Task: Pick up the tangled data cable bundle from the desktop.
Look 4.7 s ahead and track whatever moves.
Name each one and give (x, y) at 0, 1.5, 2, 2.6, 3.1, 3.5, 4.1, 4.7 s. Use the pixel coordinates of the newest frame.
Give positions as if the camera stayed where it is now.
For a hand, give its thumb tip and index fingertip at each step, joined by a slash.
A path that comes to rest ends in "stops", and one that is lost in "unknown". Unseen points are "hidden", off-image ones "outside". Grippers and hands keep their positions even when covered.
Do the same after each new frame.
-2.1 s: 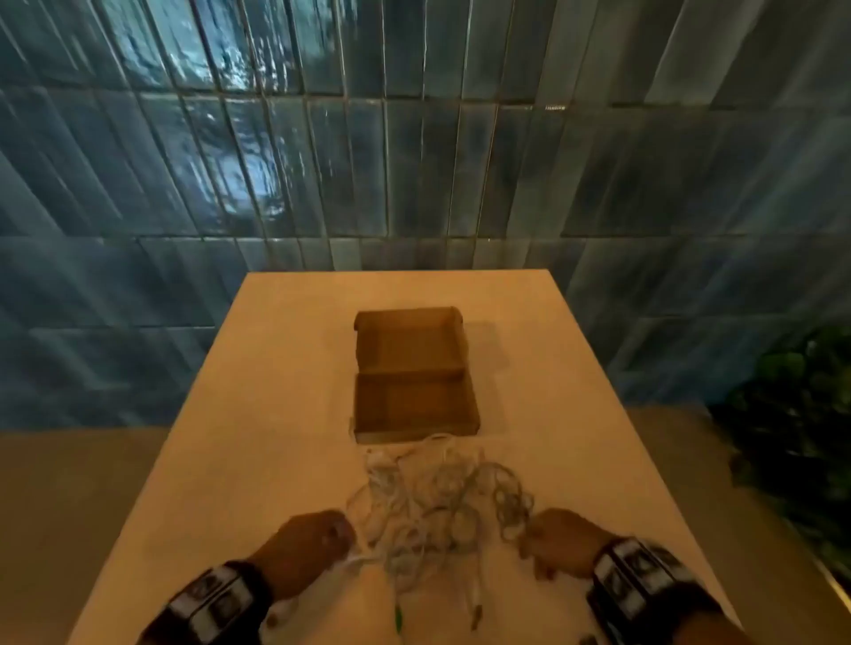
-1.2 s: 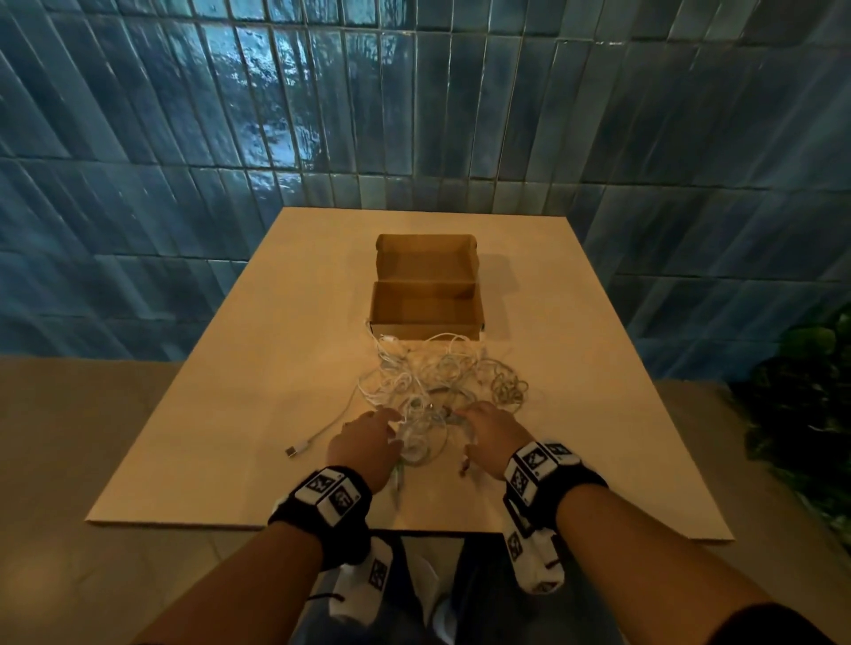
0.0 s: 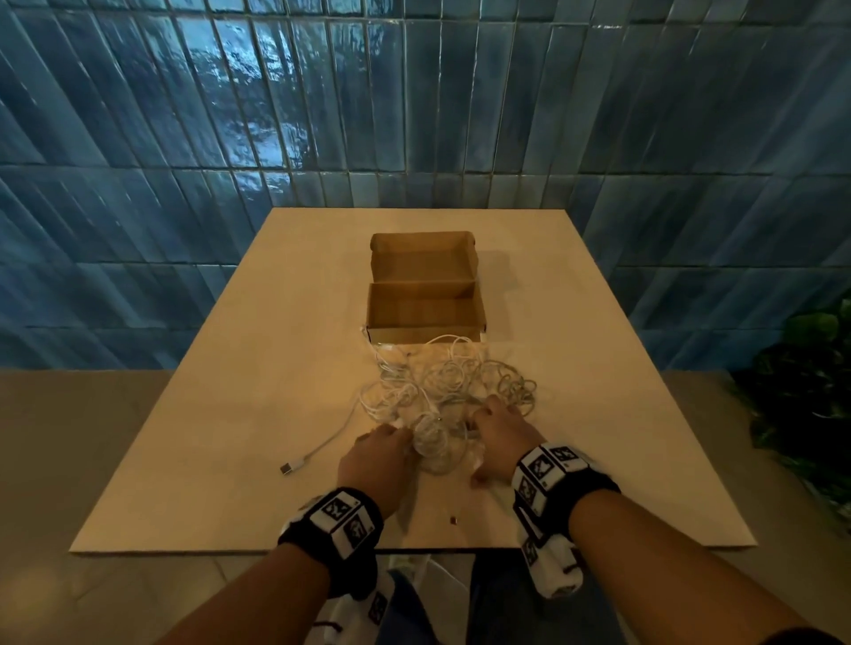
white USB cable with green tag: (436, 440) (474, 328) (502, 344) (463, 365) (439, 370) (455, 397) (463, 398) (454, 375)
left hand: (416, 444)/(410, 435) (438, 415)/(427, 381) (421, 373)/(423, 356) (449, 376)/(436, 368) (433, 380)/(419, 381) (441, 411)/(433, 407) (459, 421)/(457, 421) (446, 388)/(448, 390)
right hand: (469, 484)/(472, 420) (520, 330)/(516, 342) (525, 346)/(519, 353) (521, 358)/(514, 362) (503, 392)/(499, 379) (499, 422)/(486, 402) (478, 410)/(468, 400) (456, 438)/(474, 376)

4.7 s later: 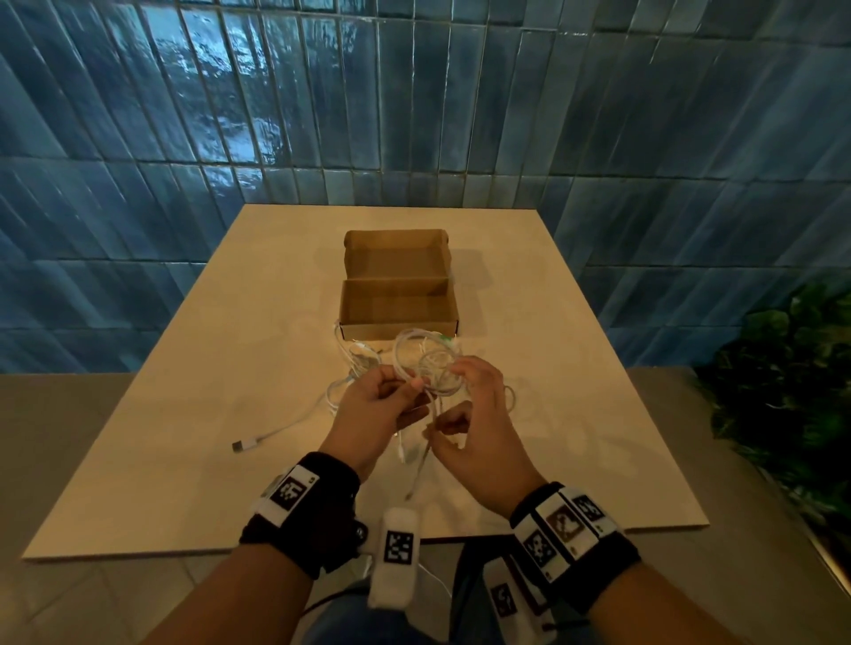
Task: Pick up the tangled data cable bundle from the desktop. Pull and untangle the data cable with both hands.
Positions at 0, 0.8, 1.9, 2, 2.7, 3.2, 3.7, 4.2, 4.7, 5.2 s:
white USB cable with green tag: (425, 368) (425, 372) (422, 367) (425, 368) (439, 389) (419, 373) (437, 382) (433, 377) (401, 395) (411, 424)
left hand: (416, 380)/(418, 382) (394, 371)/(403, 381) (351, 362)/(354, 370) (352, 360)/(355, 370) (421, 381)/(413, 387) (384, 365)/(376, 372) (427, 374)/(424, 379) (414, 375)/(410, 386) (329, 349)/(338, 354) (329, 341)/(336, 347)
right hand: (425, 428)/(443, 366) (470, 372)/(467, 376) (522, 375)/(509, 382) (515, 376)/(501, 383) (428, 420)/(426, 386) (481, 386)/(472, 379) (439, 388)/(419, 383) (452, 410)/(436, 395) (525, 382)/(527, 411) (549, 403)/(543, 413)

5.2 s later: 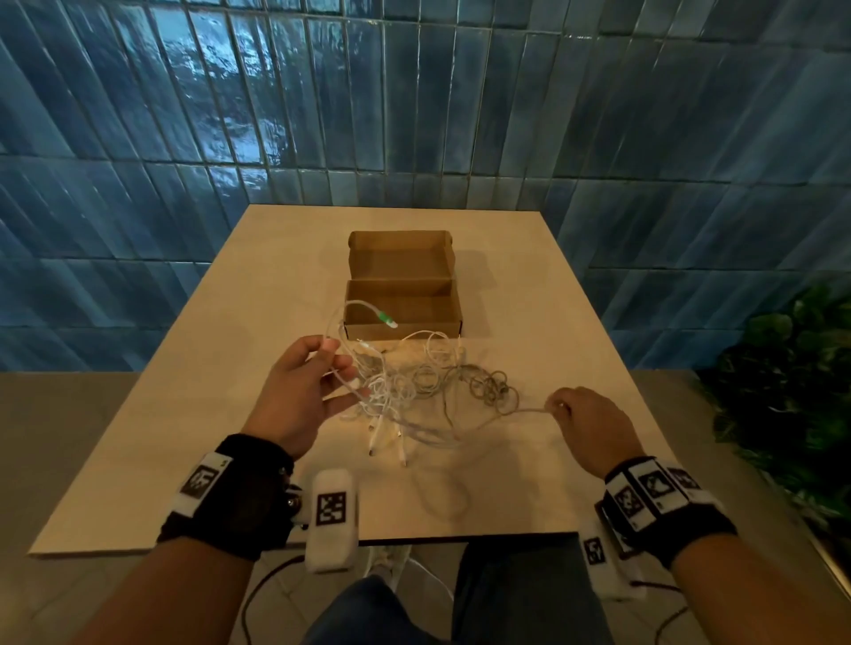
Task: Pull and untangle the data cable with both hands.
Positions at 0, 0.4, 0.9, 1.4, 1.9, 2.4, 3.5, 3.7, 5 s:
white USB cable with green tag: (415, 423) (406, 419) (424, 377) (501, 374) (456, 388) (454, 392) (429, 363) (430, 364) (452, 378)
left hand: (335, 339)/(342, 346) (377, 343)/(386, 349) (273, 338)/(283, 329) (352, 361)/(330, 330) (439, 371)/(448, 385) (448, 384)/(449, 377) (377, 348)/(361, 346) (376, 347)/(361, 345) (413, 359)/(429, 369)
right hand: (553, 403)/(547, 414) (421, 457)/(418, 436) (530, 377)/(526, 400) (530, 339)/(530, 382) (476, 340)/(467, 372) (457, 367)/(449, 362) (478, 373)/(468, 369) (506, 353)/(506, 356) (485, 352)/(478, 370)

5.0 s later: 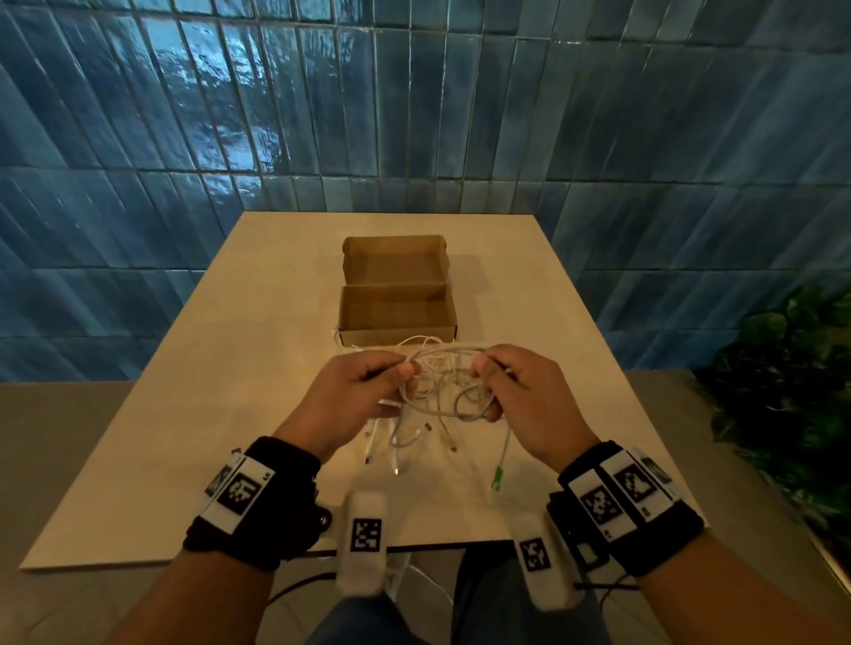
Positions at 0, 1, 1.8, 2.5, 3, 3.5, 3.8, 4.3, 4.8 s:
white USB cable with green tag: (445, 383) (430, 352) (423, 373) (408, 376) (418, 363) (442, 379) (439, 384) (435, 362) (434, 373)
left hand: (406, 365)/(422, 374) (332, 330)/(349, 346) (289, 327)/(300, 330) (363, 324)/(376, 334) (378, 335)/(319, 302) (440, 378)/(431, 370) (433, 375)/(432, 378) (407, 343)/(402, 349) (373, 333)/(376, 344)
right hand: (478, 356)/(471, 375) (511, 345)/(505, 351) (556, 366)/(547, 369) (447, 416)/(440, 390) (461, 368)/(469, 370) (447, 375)/(461, 380) (444, 383)/(459, 389) (460, 367)/(458, 351) (453, 369)/(466, 395)

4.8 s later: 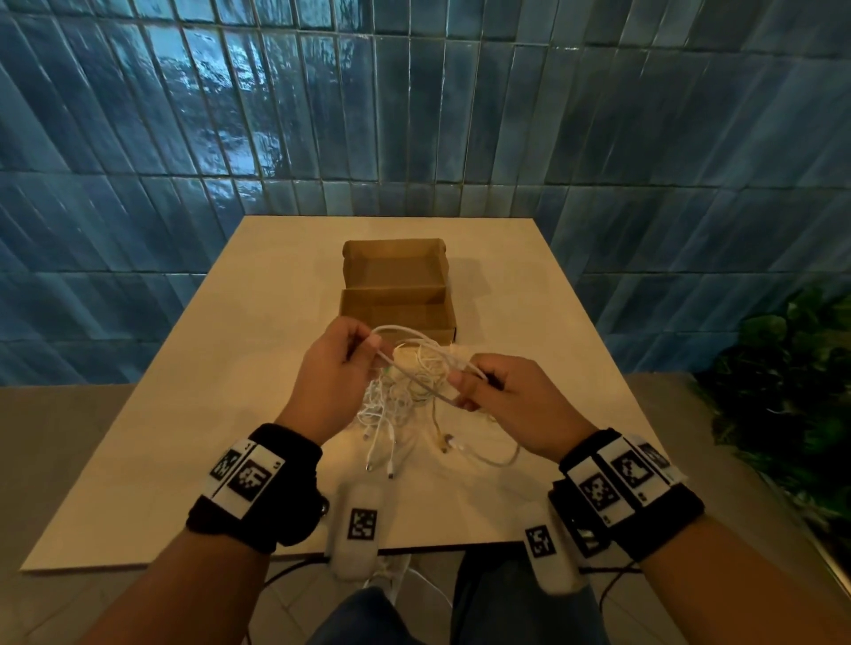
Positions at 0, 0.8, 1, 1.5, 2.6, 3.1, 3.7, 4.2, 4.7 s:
white USB cable with green tag: (432, 375) (446, 361) (449, 397) (444, 398) (420, 409) (408, 402) (424, 379) (418, 439) (408, 422)
left hand: (371, 336)/(375, 346) (369, 331)/(366, 350) (400, 340)/(397, 359) (356, 332)/(367, 345) (391, 329)/(401, 363) (340, 300)/(357, 328) (275, 313)/(296, 317) (325, 346)/(343, 347) (334, 343)/(354, 349)
right hand: (451, 372)/(464, 397) (508, 358)/(502, 353) (483, 373)/(471, 331) (513, 360)/(492, 359) (443, 395)/(452, 385) (465, 407)/(463, 431) (586, 361)/(569, 374) (578, 410)/(602, 376) (474, 408)/(462, 406)

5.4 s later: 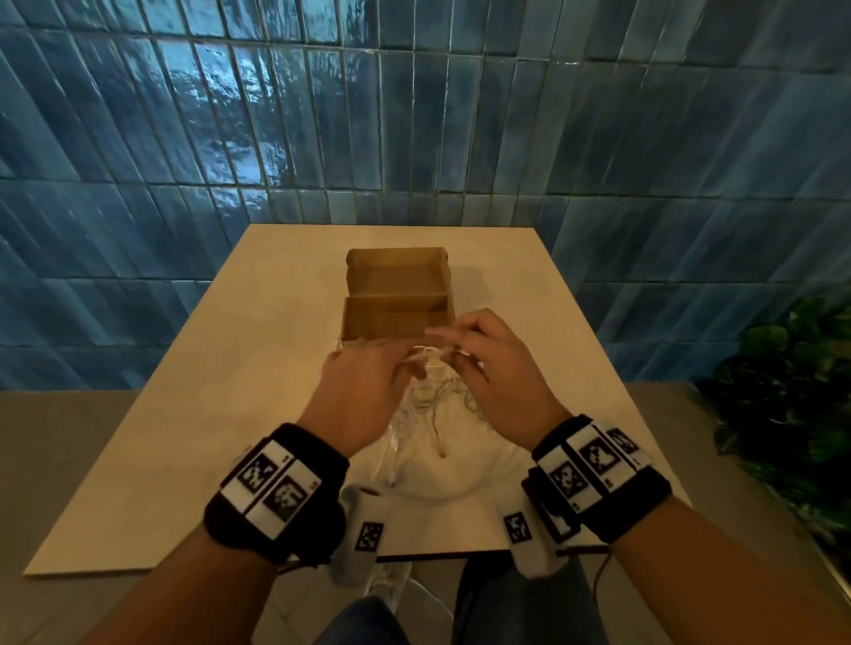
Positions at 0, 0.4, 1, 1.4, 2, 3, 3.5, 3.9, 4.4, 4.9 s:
white USB cable with green tag: (432, 386) (339, 391) (360, 361) (385, 345) (412, 392) (387, 454) (402, 471) (421, 463) (417, 460) (421, 471)
beige braided cable: (452, 406) (452, 406) (452, 406) (452, 406) (452, 406) (452, 406) (458, 377) (472, 329) (432, 318) (408, 371)
left hand: (420, 352)/(423, 362) (327, 262)/(370, 300) (255, 240)/(304, 268) (198, 239)/(245, 269) (233, 316)/(260, 345) (266, 348)/(297, 378) (326, 358)/(339, 388) (341, 367)/(345, 398) (366, 366)/(368, 392) (410, 386)/(419, 394)
right hand: (446, 352)/(428, 322) (400, 447)/(405, 384) (396, 378)/(393, 392) (487, 354)/(488, 371) (562, 389)/(558, 406) (531, 424)/(525, 414) (478, 426)/(484, 405) (502, 380)/(502, 374) (468, 373)/(471, 363) (430, 406)/(428, 368)

